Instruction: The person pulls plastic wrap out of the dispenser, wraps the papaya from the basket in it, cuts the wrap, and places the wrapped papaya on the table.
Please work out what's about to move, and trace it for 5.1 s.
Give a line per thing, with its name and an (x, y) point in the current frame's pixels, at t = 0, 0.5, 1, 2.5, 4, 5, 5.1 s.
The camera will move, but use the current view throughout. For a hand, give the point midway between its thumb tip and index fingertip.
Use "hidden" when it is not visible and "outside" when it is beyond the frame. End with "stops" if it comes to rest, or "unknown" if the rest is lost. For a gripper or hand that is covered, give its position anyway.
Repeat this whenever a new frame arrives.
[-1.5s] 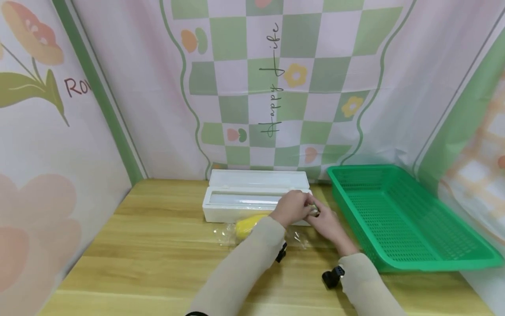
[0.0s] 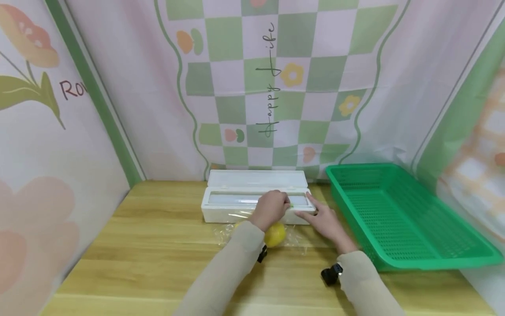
green slide cutter: (291, 206) (287, 206) (277, 206) (257, 205) (242, 205) (230, 205) (230, 205)
left hand: (300, 205) (295, 206) (287, 205) (265, 204) (252, 205) (240, 205) (239, 205)

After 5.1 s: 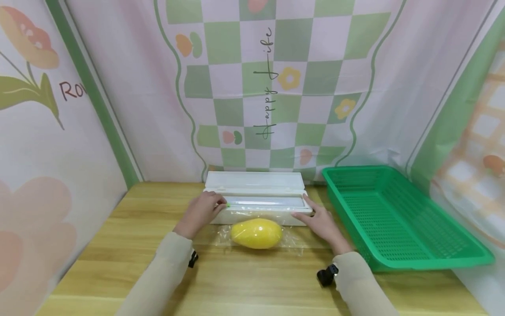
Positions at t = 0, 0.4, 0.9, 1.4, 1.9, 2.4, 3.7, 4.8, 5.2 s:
green slide cutter: (227, 205) (226, 206) (215, 205) (210, 206) (206, 205) stops
left hand: (237, 206) (235, 206) (224, 205) (219, 206) (216, 205) (213, 204) (258, 232) stops

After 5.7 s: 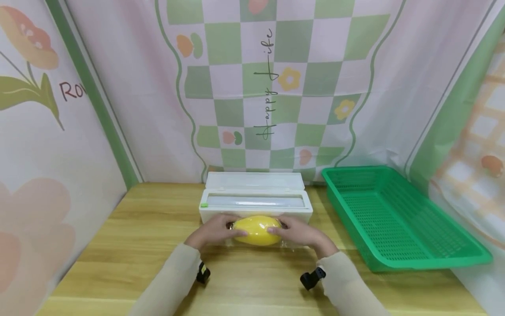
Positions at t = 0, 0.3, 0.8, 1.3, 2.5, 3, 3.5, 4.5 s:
yellow papaya: (257, 230) (258, 230) (259, 250) (259, 245) (262, 241) (262, 250) (264, 252) (269, 250)
clear plastic wrap sheet: (258, 231) (259, 231) (261, 251) (261, 245) (267, 244) (264, 255) (264, 260) (269, 253)
left hand: (258, 228) (259, 225) (251, 246) (248, 238) (265, 240) (265, 242) (267, 246) (279, 277)
right hand: (277, 225) (280, 225) (286, 240) (287, 235) (277, 230) (275, 232) (279, 236) (283, 237)

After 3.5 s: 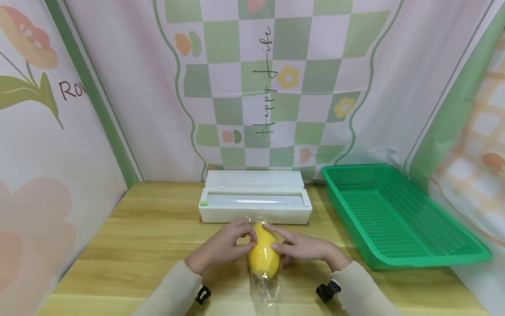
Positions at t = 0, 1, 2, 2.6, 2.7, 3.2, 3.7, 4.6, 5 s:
left hand: (266, 244) (278, 275) (278, 251) (279, 250) (279, 249) (278, 250) (278, 251) (274, 262) (268, 266)
right hand: (278, 234) (282, 235) (298, 265) (291, 277) (288, 272) (285, 266) (288, 259) (284, 236) (278, 238)

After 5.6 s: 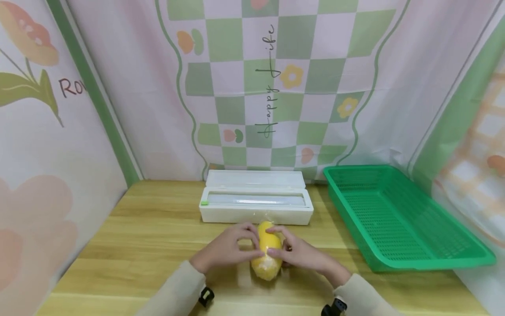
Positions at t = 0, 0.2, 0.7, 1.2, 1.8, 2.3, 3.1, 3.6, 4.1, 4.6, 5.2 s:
yellow papaya: (267, 251) (266, 253) (263, 254) (263, 253) (261, 252) (261, 252) (261, 251) (261, 251) (260, 251) (263, 248) (267, 240)
clear plastic wrap sheet: (267, 252) (266, 254) (263, 254) (263, 253) (261, 252) (261, 252) (261, 251) (261, 251) (260, 252) (263, 249) (267, 241)
left hand: (271, 254) (267, 235) (278, 236) (283, 235) (281, 228) (283, 228) (281, 234) (279, 243) (276, 240) (278, 237) (273, 234)
right hand: (278, 240) (279, 241) (274, 245) (274, 246) (275, 244) (278, 243) (277, 238) (276, 234) (280, 232) (280, 233) (286, 233)

